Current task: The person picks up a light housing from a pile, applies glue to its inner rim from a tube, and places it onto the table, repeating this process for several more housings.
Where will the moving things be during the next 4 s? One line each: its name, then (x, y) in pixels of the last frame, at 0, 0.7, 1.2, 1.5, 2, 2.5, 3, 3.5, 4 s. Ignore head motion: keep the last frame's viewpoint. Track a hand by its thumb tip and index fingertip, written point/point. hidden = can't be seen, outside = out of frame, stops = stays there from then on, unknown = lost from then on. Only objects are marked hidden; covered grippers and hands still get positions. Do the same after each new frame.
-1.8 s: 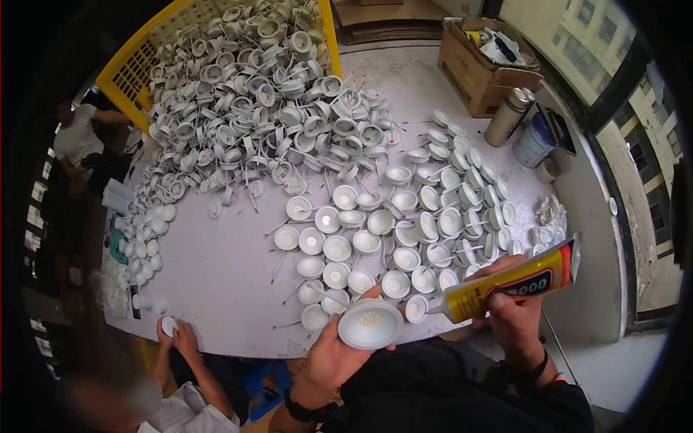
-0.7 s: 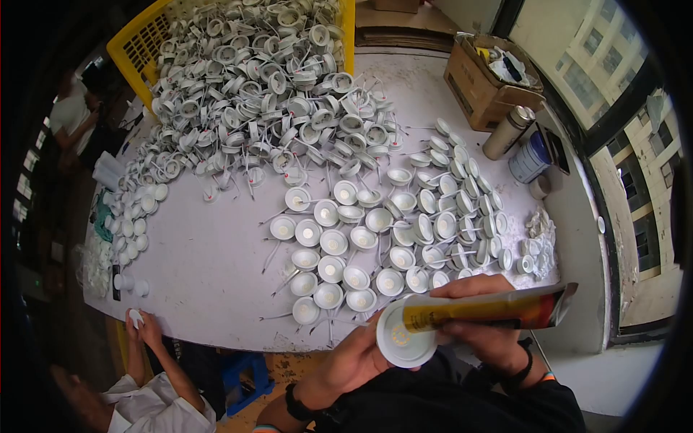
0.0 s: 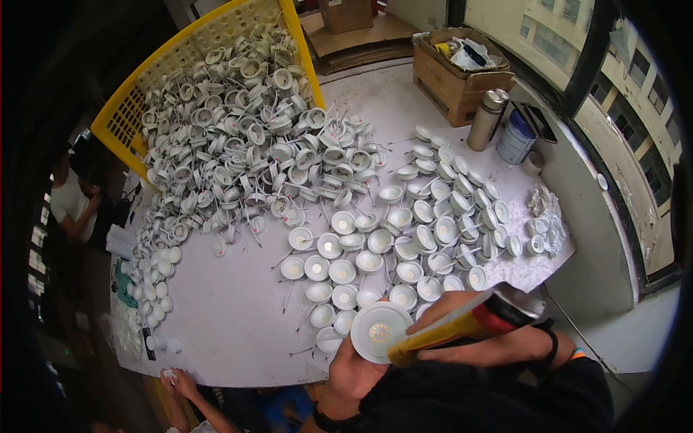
yellow glue tube: (466, 324) (509, 253) (556, 259) (570, 235) (575, 218) (574, 217) (543, 241) (474, 292) (462, 301)
white round light housing: (382, 332) (270, 322) (244, 329) (250, 328) (250, 328) (250, 328) (250, 328) hidden hidden
white round light housing: (407, 248) (407, 248) (407, 248) (407, 248) (425, 238) (419, 239) (384, 316) (398, 339) (399, 343)
left hand: (349, 332)/(379, 306) (250, 323)/(265, 315) (230, 331)/(236, 334) (379, 263)/(383, 265) (423, 237)/(413, 248) (414, 241)/(407, 246) (379, 312)/(384, 288) (360, 334)/(400, 316) (360, 340)/(404, 323)
right hand: (429, 359)/(419, 331) (494, 260)/(490, 250) (549, 261)/(544, 261) (563, 236)/(557, 235) (571, 218)/(565, 216) (570, 218)/(563, 216) (538, 246)/(528, 236) (443, 314)/(446, 282) (427, 324)/(429, 292)

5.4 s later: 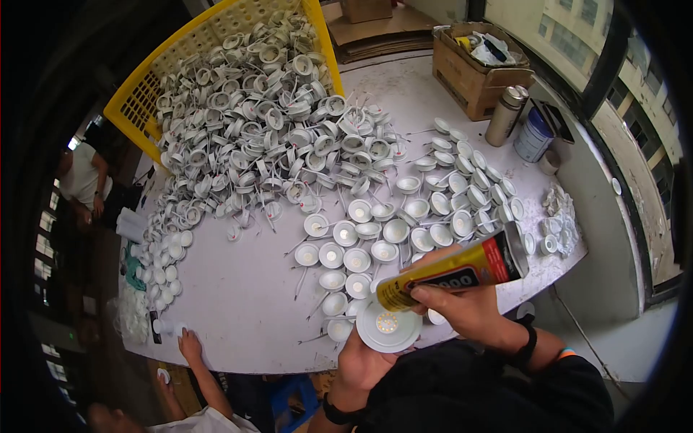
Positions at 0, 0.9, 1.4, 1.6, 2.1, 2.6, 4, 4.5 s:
yellow glue tube: (453, 273) (584, 265) (593, 230) (593, 219) (584, 209) (586, 214) (493, 284) (492, 298)
white round light housing: (388, 322) (247, 324) (228, 334) (228, 334) (228, 334) (228, 334) (228, 334) hidden
white round light housing: (396, 231) (396, 231) (396, 231) (399, 227) (407, 219) (423, 221) (401, 322) (404, 325)
left hand: (350, 321)/(392, 295) (239, 325)/(249, 329) (393, 225)/(391, 231) (405, 212)/(398, 226) (404, 215)/(390, 223) (413, 225)/(419, 228) (381, 318)/(410, 297) (390, 319)/(420, 298)
right hand: (415, 296)/(417, 269) (577, 264)/(572, 262) (588, 229)/(584, 228) (588, 217)/(584, 217) (579, 207)/(575, 208) (581, 213)/(576, 208) (454, 306)/(460, 272) (451, 322)/(455, 288)

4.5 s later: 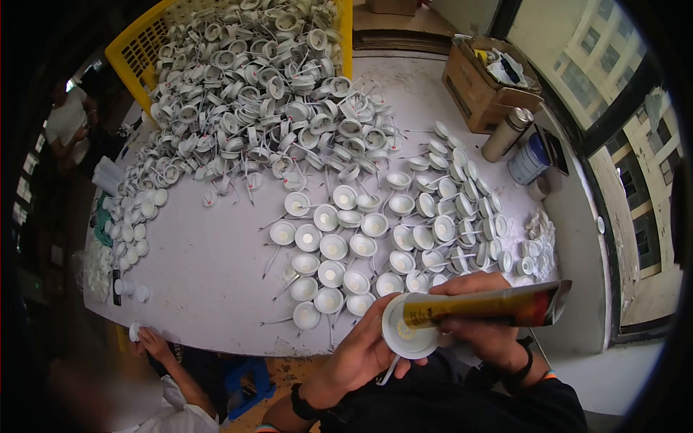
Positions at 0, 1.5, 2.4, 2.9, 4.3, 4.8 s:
yellow glue tube: (487, 307) (557, 266) (592, 277) (593, 282) (507, 302) (509, 308)
white round light housing: (410, 326) (247, 291) (471, 284) hidden hidden hidden
white round light housing: (433, 260) (433, 260) (433, 260) (459, 249) (416, 327) (422, 331)
left hand: (375, 316)/(406, 297) (227, 286)/(242, 284) (487, 253)/(476, 243) (487, 252)/(472, 249) (382, 319)/(422, 311) (389, 324)/(426, 311)
right hand: (441, 327)/(451, 292) (552, 264)/(544, 260) (590, 273)/(583, 272) (591, 279)/(585, 278) (469, 315)/(473, 285) (466, 320)/(472, 291)

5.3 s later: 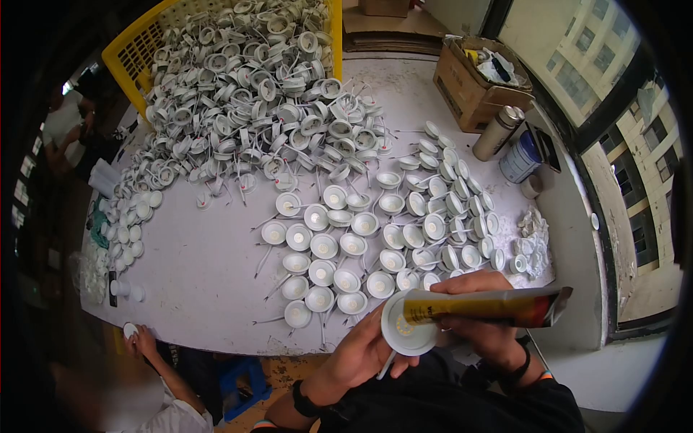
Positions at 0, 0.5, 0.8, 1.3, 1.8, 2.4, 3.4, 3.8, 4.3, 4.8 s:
yellow glue tube: (487, 307) (492, 305) (468, 294) (503, 261) (554, 276) (578, 262) (566, 260) (533, 262) (520, 267) (492, 287)
white round light housing: (410, 323) (388, 313) (379, 310) (320, 296) (217, 294) (259, 290) (259, 290) hidden hidden hidden
white round light housing: (424, 260) (424, 260) (424, 260) (424, 260) (424, 260) (467, 248) (475, 255) (406, 284) (366, 305) (396, 315)
left hand: (373, 313)/(415, 306) (355, 305)/(395, 298) (346, 300)/(389, 293) (281, 288)/(322, 283) (204, 295)/(215, 296) (445, 253)/(438, 247) (449, 255)/(446, 259) (390, 278)/(386, 274) (325, 282)/(366, 280) (356, 302)/(392, 286)
right hand: (442, 320)/(453, 286) (455, 318)/(456, 294) (429, 328)/(430, 301) (479, 271)/(478, 251) (549, 274)/(541, 272) (576, 259)/(568, 259) (561, 260)/(555, 257) (527, 263)/(521, 257) (512, 270)/(503, 255) (448, 306)/(462, 269)

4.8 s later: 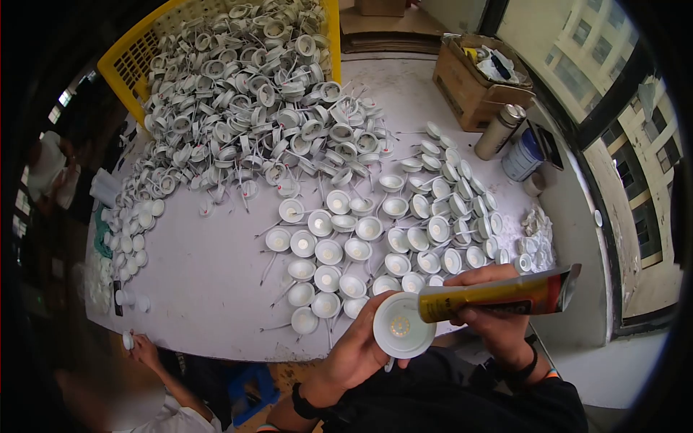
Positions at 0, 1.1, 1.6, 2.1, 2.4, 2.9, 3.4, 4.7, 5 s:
yellow glue tube: (498, 297) (486, 302) (471, 299) (516, 258) (562, 272) (585, 269) (593, 282) (516, 276) (492, 284)
white round light housing: (404, 325) (400, 321) (390, 312) (306, 291) (230, 300) stops
white round light housing: hidden hidden hidden hidden (465, 232) (465, 232) (478, 228) (402, 303) (406, 314)
left hand: (364, 312)/(399, 295) (363, 313)/(395, 294) (350, 299)/(381, 287) (271, 290)/(297, 278) (212, 296)/(226, 296) (306, 244)/(304, 237) (490, 224)/(476, 218) (369, 293)/(407, 291) (367, 306)/(401, 293)
right hand: (456, 317)/(469, 279) (446, 313)/(447, 283) (429, 337)/(431, 306) (497, 266)/(495, 247) (555, 270)/(548, 268) (581, 267)/(577, 267) (590, 277)/(586, 275) (493, 291)/(493, 264) (452, 300)/(459, 269)

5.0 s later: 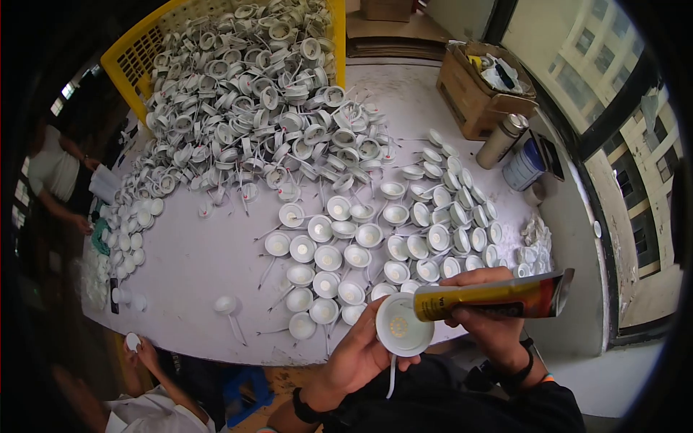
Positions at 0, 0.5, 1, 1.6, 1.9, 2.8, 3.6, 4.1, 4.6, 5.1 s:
yellow glue tube: (493, 298) (490, 305) (492, 315) (452, 288) (533, 272) (575, 275) (583, 276) (563, 272) (517, 284) (497, 294)
white round light housing: (405, 324) (412, 327) (395, 320) (378, 322) (257, 301) (212, 312) stops
white round light housing: (439, 238) (439, 238) (439, 238) (439, 238) (439, 238) (439, 238) (461, 242) (424, 279) (357, 310) (345, 316)
left hand: (368, 316)/(401, 303) (376, 319)/(410, 306) (361, 315)/(390, 298) (343, 314)/(381, 301) (239, 300)/(262, 292) (400, 252)/(400, 251) (462, 238)/(451, 238) (429, 273)/(427, 267) (350, 304)/(353, 298) (300, 310)/(340, 301)
right hand: (453, 313)/(461, 283) (443, 321)/(447, 292) (457, 325)/(462, 294) (415, 307)/(422, 281) (518, 276)/(514, 263) (571, 275)/(566, 273) (580, 273)/(575, 272) (558, 273)/(551, 266) (510, 289)/(502, 275) (483, 305)/(476, 283)

